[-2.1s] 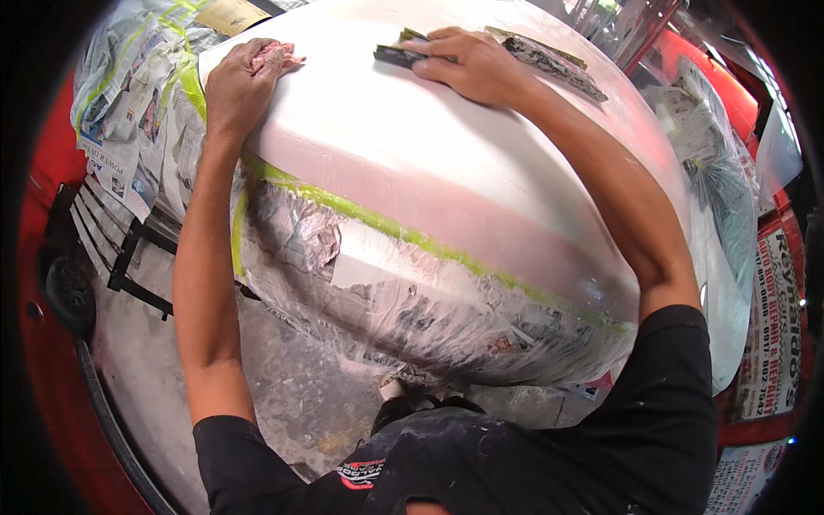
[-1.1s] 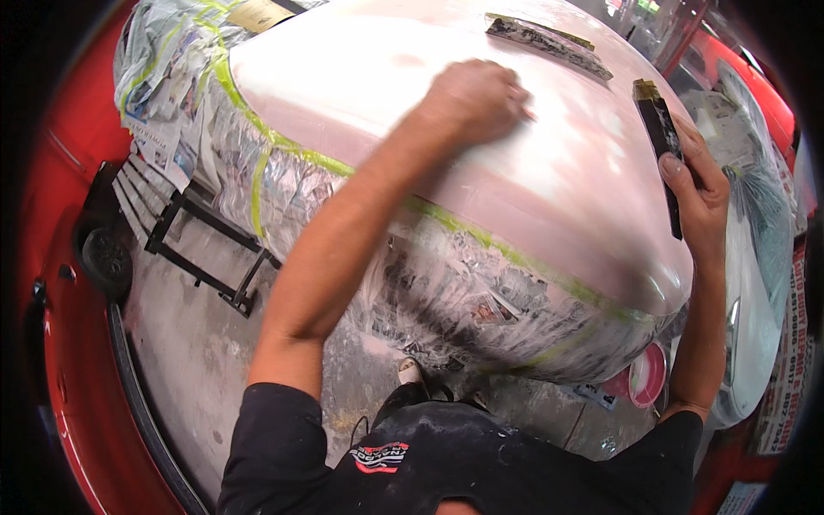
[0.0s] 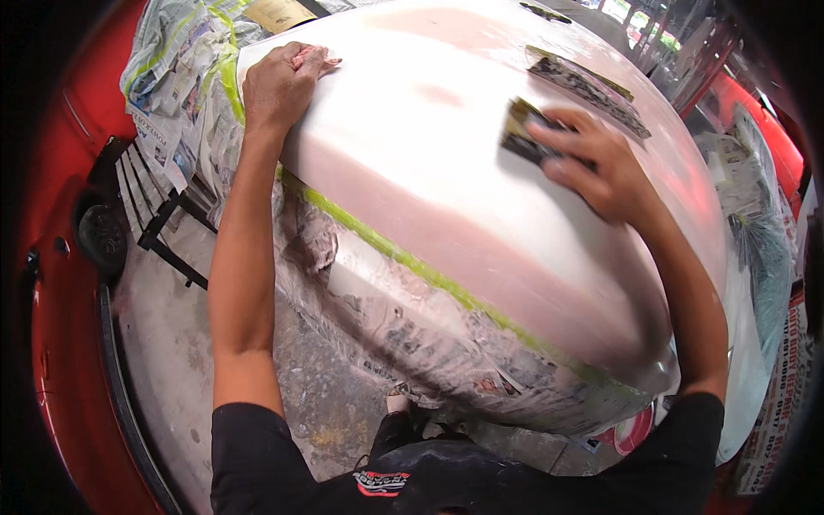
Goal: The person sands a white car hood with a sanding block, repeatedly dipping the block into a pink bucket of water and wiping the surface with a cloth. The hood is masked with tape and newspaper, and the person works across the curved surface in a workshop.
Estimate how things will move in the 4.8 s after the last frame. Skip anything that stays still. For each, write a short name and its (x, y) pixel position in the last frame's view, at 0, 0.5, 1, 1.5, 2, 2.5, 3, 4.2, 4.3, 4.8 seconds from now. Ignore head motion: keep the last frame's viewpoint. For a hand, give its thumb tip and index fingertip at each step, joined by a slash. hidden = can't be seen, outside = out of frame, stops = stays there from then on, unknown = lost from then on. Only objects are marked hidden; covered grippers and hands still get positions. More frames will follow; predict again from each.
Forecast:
short black sanding block with sandpaper: (536, 136) (474, 76) (453, 74) (440, 96) (402, 55) (382, 79) (430, 113) (687, 188) (691, 211) (687, 312)
pink cloth: (315, 59) (326, 54) (315, 61) (335, 60) (337, 54) (322, 59) (328, 59) (513, 114) (524, 124) (581, 190)
left hand: (320, 50)/(309, 50) (328, 47)/(319, 45) (313, 59)/(316, 65) (316, 51)/(319, 60) (317, 49)/(326, 57) (305, 57)/(314, 66) (317, 54)/(316, 61) (522, 120)/(502, 103) (585, 191)/(566, 170) (587, 185)/(575, 172)
right hand: (553, 167)/(534, 130) (496, 97)/(477, 67) (476, 101)/(460, 76) (458, 114)/(433, 84) (421, 71)/(407, 49) (408, 100)/(388, 74) (458, 141)/(429, 109) (687, 186)/(682, 164) (693, 211)/(690, 186) (686, 338)/(692, 305)

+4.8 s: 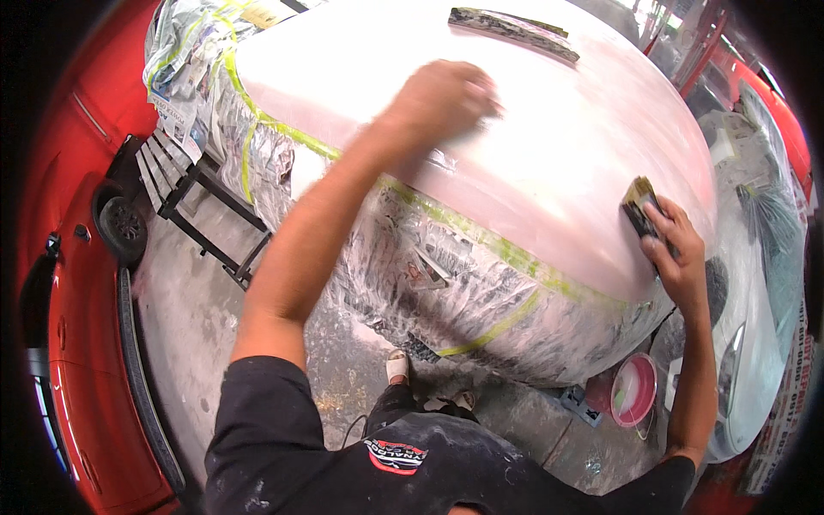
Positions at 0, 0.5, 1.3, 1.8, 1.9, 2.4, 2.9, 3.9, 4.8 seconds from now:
short black sanding block with sandpaper: (645, 215) (517, 76) (510, 93) (646, 190) (653, 173) (615, 161) (579, 148) (565, 153) (673, 296)
pink cloth: (491, 100) (308, 45) (300, 52) (322, 48) (327, 47) (464, 101) (468, 94) (407, 74) (387, 79)
left hand: (489, 92)/(486, 89) (312, 37)/(308, 37) (301, 45)/(300, 43) (298, 45)/(299, 39) (331, 47)/(331, 38) (483, 103)/(478, 87) (479, 93)/(472, 78) (414, 68)/(414, 73) (522, 113)/(505, 82)
right hand: (652, 245)/(649, 207) (539, 106)/(526, 80) (531, 122)/(514, 93) (648, 225)/(648, 194) (656, 202)/(655, 174) (624, 188)/(616, 159) (595, 179)/(579, 153) (587, 185)/(568, 158) (670, 323)/(675, 300)

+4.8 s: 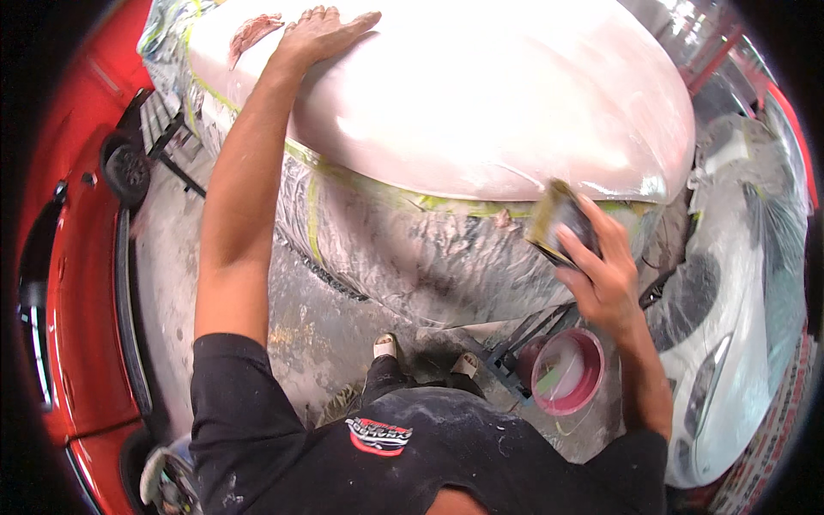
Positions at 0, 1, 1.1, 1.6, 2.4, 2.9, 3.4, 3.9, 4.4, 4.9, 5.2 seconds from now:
short black sanding block with sandpaper: (564, 228) (598, 271) (596, 278) (602, 282) (613, 288) (613, 272) (501, 174) (315, 43) (291, 34) (286, 45) (284, 34)
pink cloth: (254, 35) (254, 35) (254, 35) (254, 35) (254, 35) (254, 35) (254, 35) (277, 15) hidden hidden hidden
left hand: (365, 34)/(361, 13) (419, 58)/(369, 24) (383, 29)/(342, 12) (401, 27)/(349, 11) (362, 26)/(325, 12) (422, 120)/(407, 68) (303, 80)/(285, 59) (285, 15)/(272, 7) (269, 12)/(262, 18) (262, 22)/(263, 21) (256, 12)/(262, 14)
right hand: (564, 271)/(562, 232) (595, 306)/(599, 271) (593, 314)/(597, 278) (597, 315)/(604, 279) (611, 317)/(615, 285) (611, 306)/(615, 271) (519, 222)/(498, 180) (329, 58)/(321, 39) (313, 41)/(294, 29) (313, 55)/(298, 43) (300, 42)/(289, 30)

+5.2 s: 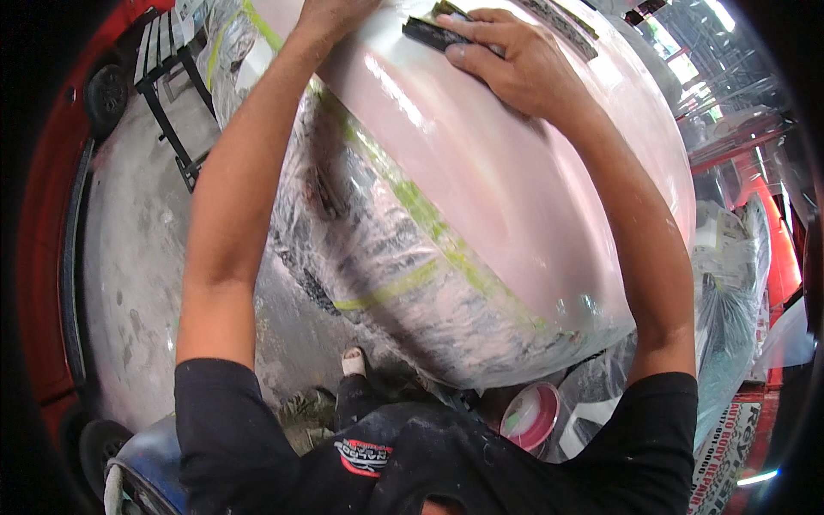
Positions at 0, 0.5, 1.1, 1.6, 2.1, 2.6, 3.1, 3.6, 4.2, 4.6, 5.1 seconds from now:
short black sanding block with sandpaper: (438, 28) (459, 78) (543, 173) (497, 109) (491, 40) (417, 5) (394, 55) (431, 45) (636, 370) (593, 406) (522, 415)
pink cloth: hidden hidden hidden outside outside hidden hidden hidden (578, 169) (606, 330) (515, 399)
left hand: outside outside outside outside outside outside outside outside (588, 185)/(576, 157) (606, 350)/(611, 331) (530, 405)/(515, 405)
right hand: (459, 55)/(443, 26) (481, 110)/(464, 76) (549, 223)/(535, 177) (510, 151)/(492, 110) (509, 67)/(497, 33) (446, 38)/(439, 12) (427, 103)/(402, 64) (433, 82)/(426, 51) (625, 389)/(641, 366) (588, 419)/(597, 401) (529, 409)/(523, 403)

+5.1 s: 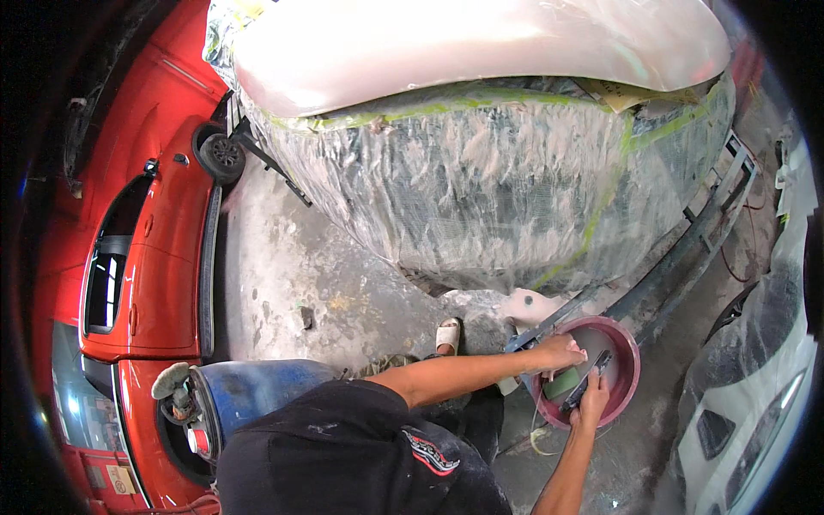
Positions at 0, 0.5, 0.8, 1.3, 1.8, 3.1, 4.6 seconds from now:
short black sanding block with sandpaper: (588, 380) (597, 356) hidden hidden hidden (356, 85) (282, 57)
pink cloth: (573, 350) (587, 340) (591, 341) (600, 344) (613, 348) (281, 63) (288, 51)
left hand: (587, 357)/(571, 359) (592, 351)/(587, 340) (579, 361)/(574, 358) (581, 359)/(578, 353) (616, 342)/(614, 338) (264, 49)/(263, 43) (260, 36)/(263, 36)
right hand: (595, 369)/(593, 362) (589, 355)/(600, 353) (574, 365)/(577, 364) (577, 360)/(582, 359) (585, 351)/(586, 350) (372, 125)/(340, 89) (287, 66)/(279, 54)

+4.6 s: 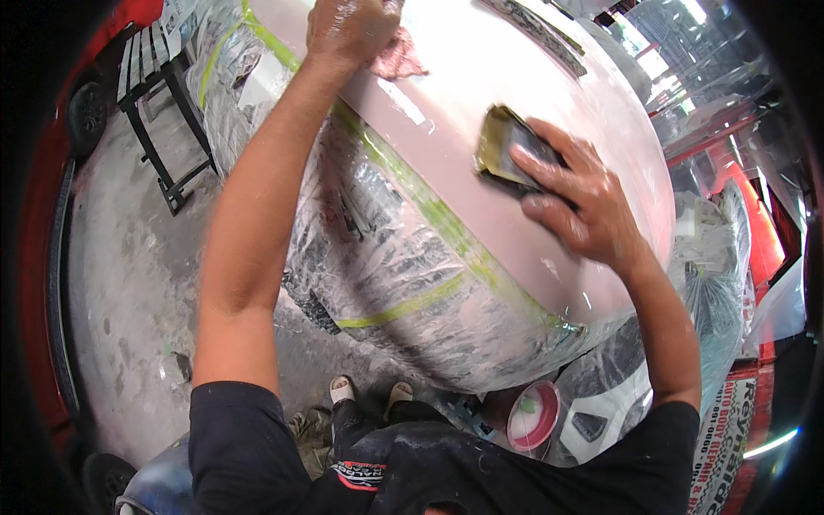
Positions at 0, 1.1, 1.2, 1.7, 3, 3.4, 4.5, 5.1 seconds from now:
short black sanding block with sandpaper: (516, 152) (462, 82) (467, 113) (492, 161) (534, 216) (652, 286) (502, 63) (497, 77)
pink cloth: (395, 54) (396, 45) (388, 46) (390, 53) (376, 41) (381, 50) (400, 84) (391, 90)
left hand: outside outside outside outside (361, 11)/outside (596, 259)/(594, 233) (388, 19)/(375, 16) (374, 20)/(365, 13)
right hand: (521, 181)/(507, 135) (485, 138)/(470, 91) (488, 164)/(473, 116) (500, 209)/(488, 161) (534, 267)/(529, 222) (644, 301)/(659, 271) (515, 89)/(507, 57) (514, 109)/(506, 72)

